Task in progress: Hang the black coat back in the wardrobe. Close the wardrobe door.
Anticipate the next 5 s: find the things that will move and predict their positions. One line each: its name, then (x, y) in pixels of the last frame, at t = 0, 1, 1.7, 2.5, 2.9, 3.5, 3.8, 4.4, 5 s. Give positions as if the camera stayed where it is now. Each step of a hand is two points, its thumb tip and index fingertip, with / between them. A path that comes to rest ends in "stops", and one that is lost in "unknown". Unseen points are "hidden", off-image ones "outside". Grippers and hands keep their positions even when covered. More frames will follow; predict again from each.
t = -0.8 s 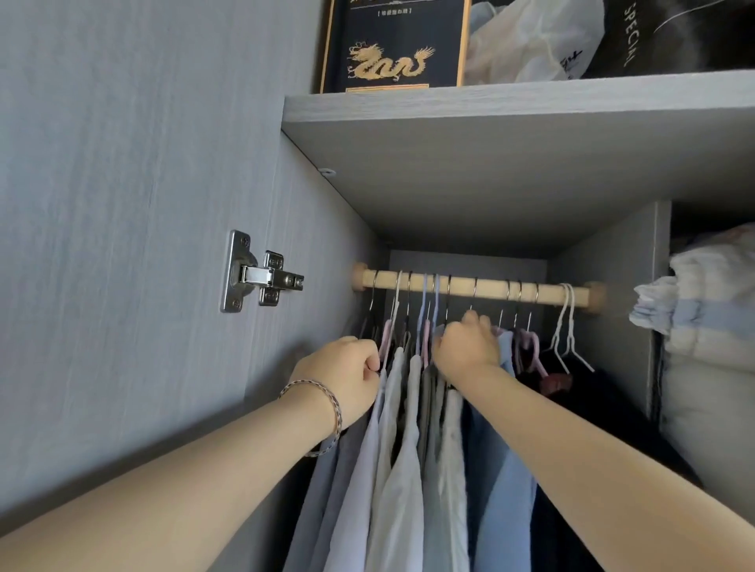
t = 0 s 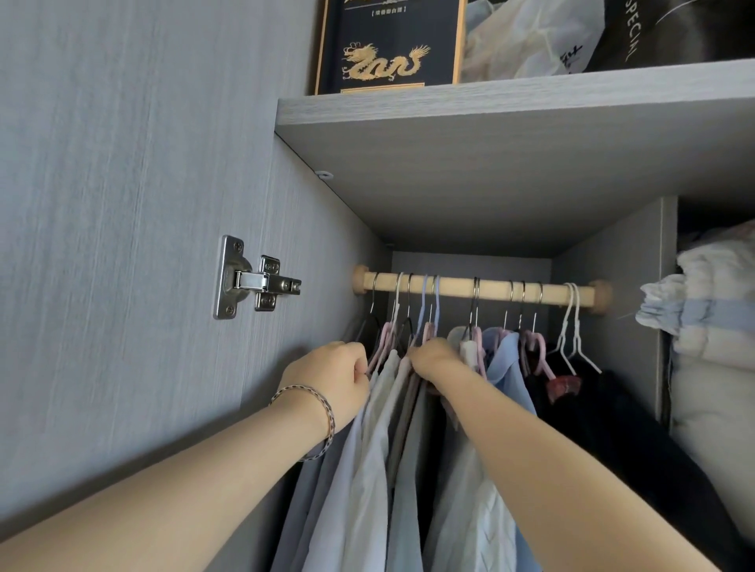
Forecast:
wardrobe door with long metal handle: (116, 271) (116, 271) (116, 271) (116, 271) (116, 271) (116, 271) (116, 271) outside outside
bunch of light shirts on hangers: (377, 472) (425, 483) (427, 509) (430, 551) stops
grey shirt on hanger: (297, 507) (297, 507) (297, 507) (366, 524) (364, 516) stops
left hand: (355, 362)/(367, 367) (358, 366)/(369, 368) (345, 367)/(354, 374) (354, 380)/(359, 391) (364, 396)/(375, 406) outside unknown
right hand: (415, 349)/(431, 348) (416, 355)/(413, 344) (363, 343)/(379, 324) (385, 365)/(393, 368) (452, 389)/(499, 367) outside unknown

